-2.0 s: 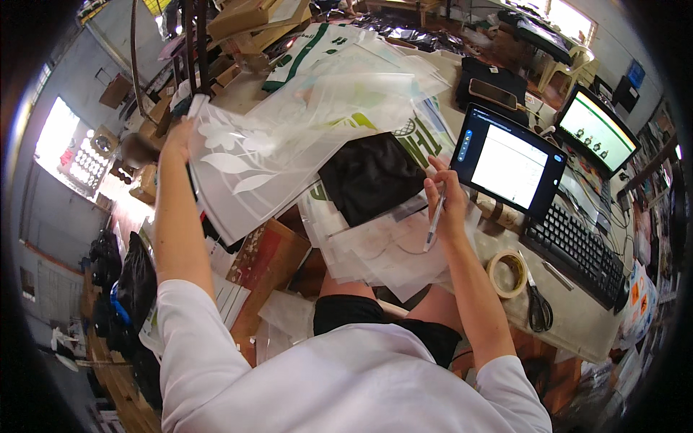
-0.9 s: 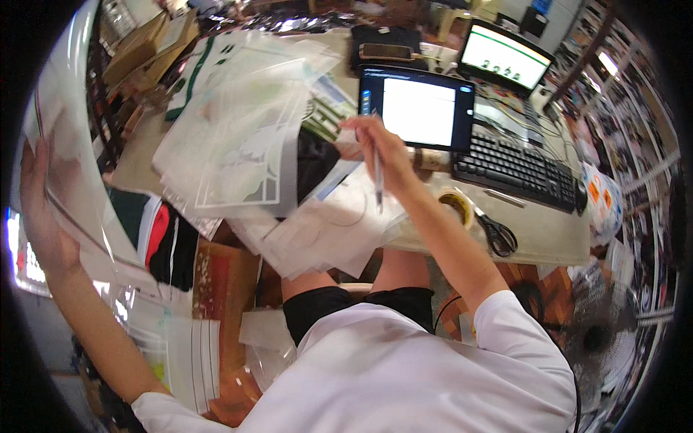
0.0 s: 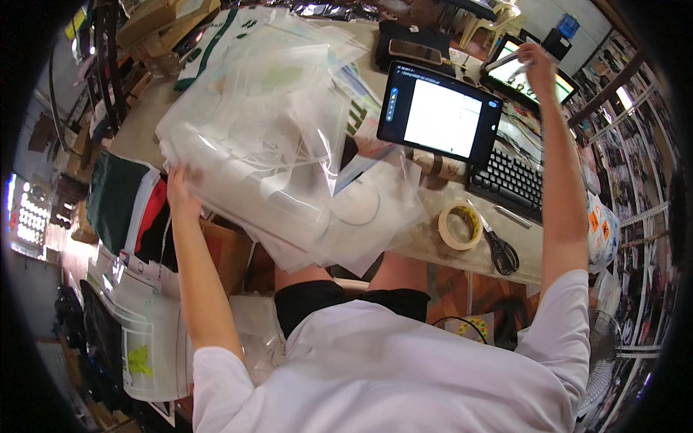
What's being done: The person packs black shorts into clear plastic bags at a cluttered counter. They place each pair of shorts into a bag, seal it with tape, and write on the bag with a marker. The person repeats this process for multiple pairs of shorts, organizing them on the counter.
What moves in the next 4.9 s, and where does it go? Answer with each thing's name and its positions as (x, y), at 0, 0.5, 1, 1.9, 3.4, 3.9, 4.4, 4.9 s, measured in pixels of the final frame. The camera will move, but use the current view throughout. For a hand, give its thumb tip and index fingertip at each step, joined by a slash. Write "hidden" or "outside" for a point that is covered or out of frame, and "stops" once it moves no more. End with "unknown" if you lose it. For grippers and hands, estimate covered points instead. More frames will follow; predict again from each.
translucent transfer sheet with white flower print: (260, 173) (258, 192) (258, 192) (249, 193) (251, 193) (247, 193) (251, 187) (251, 187)
clear ballpoint pen: (467, 207) (530, 236) (360, 251) (262, 203) (298, 206) (319, 209) (367, 245) (355, 274)
white and purple marker: (505, 62) (473, 199) (316, 255) (231, 208) (268, 211) (283, 209) (304, 231) (326, 245)
black marker cap: hidden (424, 229) (329, 244) (225, 255) (247, 261) (254, 263) (294, 270) (304, 268)
left hand: (180, 163)/(181, 156) (230, 243)/(209, 219) (311, 296)/(327, 315) (227, 249)/(232, 248) (248, 258)/(258, 247) (258, 261)/(265, 251) (308, 262)/(301, 275) (322, 257)/(309, 272)
right hand: (521, 53)/(515, 46) (519, 173)/(519, 144) (298, 240)/(311, 226) (225, 202)/(230, 192) (257, 201)/(267, 195) (272, 200)/(284, 195) (294, 203)/(309, 202) (301, 244)/(310, 239)

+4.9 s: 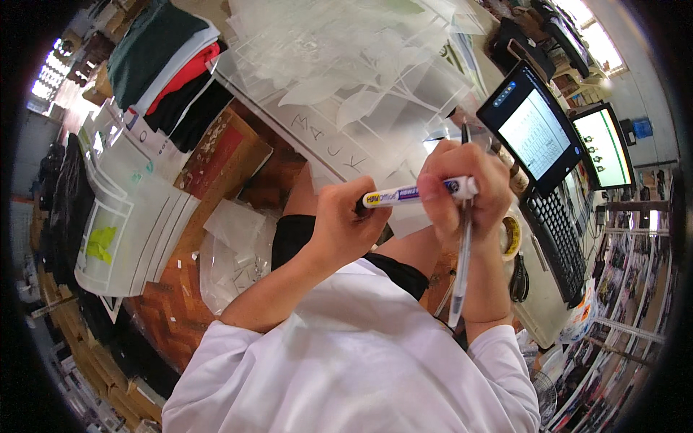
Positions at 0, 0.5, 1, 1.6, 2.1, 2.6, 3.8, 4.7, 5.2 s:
translucent transfer sheet with white flower print: (330, 92) (330, 92) (322, 69) (61, 188) (63, 220) (89, 189) stops
clear ballpoint pen: (463, 244) (558, 222) hidden hidden hidden (596, 224) (527, 212) (553, 246) (524, 255)
white and purple marker: (417, 193) (549, 129) (572, 100) hidden hidden hidden hidden hidden hidden
silver stylus: (539, 254) (539, 254) (539, 254) (539, 254) (539, 254) (539, 254) (548, 188) (568, 224) (536, 236)
left hand: (386, 202)/(365, 211) (321, 163)/(314, 154) (270, 125)/(276, 128) unknown
right hand: (411, 179)/(429, 179) (559, 128)/(570, 131) (578, 108)/(581, 98) (586, 104)/(586, 105) (601, 102)/(595, 95) (599, 195)/(597, 188) (538, 187)/(545, 179) (571, 214)/(567, 211) (534, 242)/(539, 236)

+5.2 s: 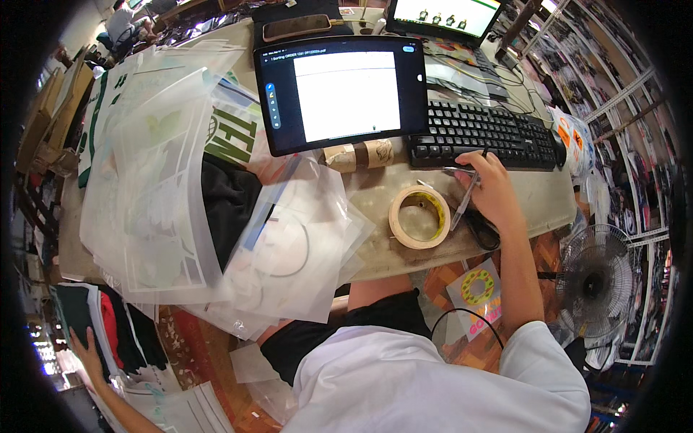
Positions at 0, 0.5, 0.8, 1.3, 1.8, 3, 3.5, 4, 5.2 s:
clear ballpoint pen: (467, 197) (448, 263) (444, 262) (450, 258) (441, 263) (450, 305) (503, 237) (504, 298) (492, 289)
roll of masking tape: (419, 216) (416, 217) (414, 216) (422, 217) (415, 215) (407, 258) (390, 243) (374, 229) (420, 215)
black-handled scissors: (480, 227) (480, 227) (480, 227) (480, 227) (480, 227) (480, 227) (479, 212) (470, 247) (475, 240)
stack of translucent printed transfer sheets: (154, 195) (154, 195) (154, 195) (154, 195) (134, 192) (141, 205) stops
left hand: (86, 332)/(69, 326) (77, 339)/(71, 332) (97, 318)/(81, 299) (219, 268)/(187, 233) (154, 261)/(139, 235) (386, 294)/(376, 293) (416, 306)/(409, 290) (333, 261)/(344, 261) (406, 247)/(403, 244)
right hand: (464, 175)/(463, 165) (427, 248)/(432, 234) (422, 247)/(429, 231) (425, 242)/(437, 228) (421, 244)/(434, 234) (412, 295)/(432, 275) (501, 222)/(504, 214) (480, 280)/(491, 275) (481, 270)/(497, 268)

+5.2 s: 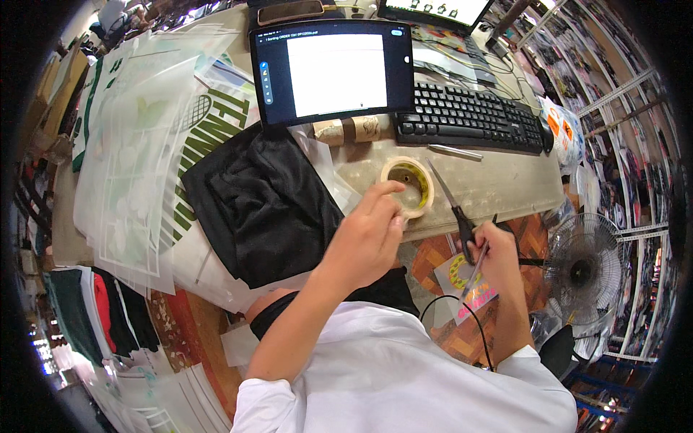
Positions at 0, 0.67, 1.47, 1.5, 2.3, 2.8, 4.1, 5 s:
clear ballpoint pen: (478, 265) (379, 271) (294, 213) (299, 206) (262, 223) (271, 224) (282, 242) (312, 174)
black-handled scissors: (460, 216) (459, 191) stops
folded black shorts: (263, 206) (276, 221) (268, 227) (267, 228) (260, 233) (261, 235) (269, 234) (289, 233)
small piece of masking tape: hidden (243, 211) (219, 194) (218, 194) (200, 190) (220, 189) (245, 196) hidden
left hand: (391, 215)/(389, 212) (272, 219)/(241, 211) (228, 204)/(216, 198) (227, 204)/(214, 198) (199, 202)/(194, 193) (219, 202)/(215, 195) (236, 187)/(231, 183) (269, 190)/(257, 188)
right hand: (466, 246)/(482, 244) (343, 245)/(346, 229) (289, 196)/(288, 190) (293, 189)/(291, 182) (253, 209)/(253, 196) (255, 214)/(256, 200) (271, 224)/(270, 215) (275, 141)/(266, 167)

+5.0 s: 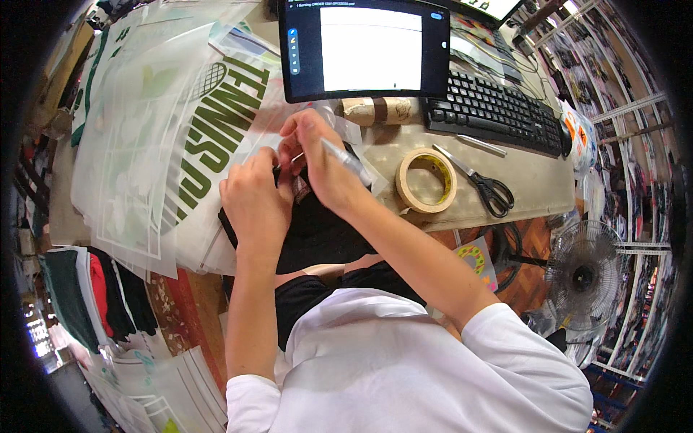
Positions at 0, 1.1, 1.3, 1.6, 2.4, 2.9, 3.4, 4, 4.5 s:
clear ballpoint pen: (339, 155) (333, 144) (334, 143) (338, 143) (328, 146) (330, 142) (337, 140) (350, 133) (361, 124)
folded black shorts: (305, 216) (309, 220) (309, 218) (309, 218) (305, 218) (304, 220) (306, 219) (313, 218) (324, 236)
left hand: (285, 169)/(272, 167) (272, 165)/(262, 164) (272, 166)/(262, 165) (272, 165)/(263, 165) (271, 167)/(260, 165) (271, 167)/(260, 167) (272, 165)/(262, 164) (276, 166)/(265, 166) (322, 261)/(290, 259)
right hand: (300, 115)/(286, 144) (283, 149)/(301, 157) (284, 148)/(302, 157) (285, 147)/(303, 156) (283, 146)/(301, 155) (286, 147)/(301, 153) (291, 144)/(307, 153) (298, 136)/(315, 151) (301, 113)/(307, 133)

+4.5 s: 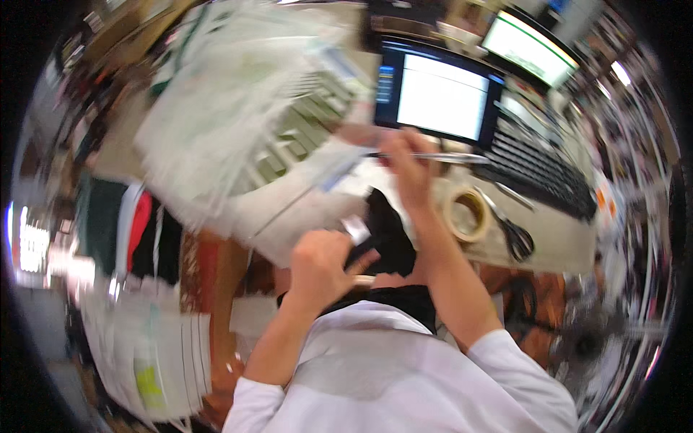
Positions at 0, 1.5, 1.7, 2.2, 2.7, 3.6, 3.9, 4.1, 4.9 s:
clear ballpoint pen: (433, 157) (385, 153) (381, 160) (379, 165) (386, 162) stops
folded black shorts: (379, 238) (101, 339) stops
stack of translucent printed transfer sheets: (217, 119) (217, 119) (217, 119) (217, 119) (217, 119) (239, 91) (225, 82) (234, 65) (229, 73)
transfer sheet with green and white flower print: hidden (223, 120) (223, 120) (256, 109) (143, 72) (240, 96) hidden hidden hidden
left hand: (372, 257)/(347, 247) (92, 348)/(86, 357) (92, 302)/(74, 289) (191, 179)/(203, 173) (94, 139)/(94, 133) (213, 169)/(209, 147) (206, 156)/(196, 147) (173, 129)/(165, 132) (164, 137)/(162, 145)
right hand: (391, 135)/(390, 152) (343, 134)/(342, 133) (340, 141)/(340, 139) (343, 139)/(344, 137) (352, 131)/(351, 130) stops

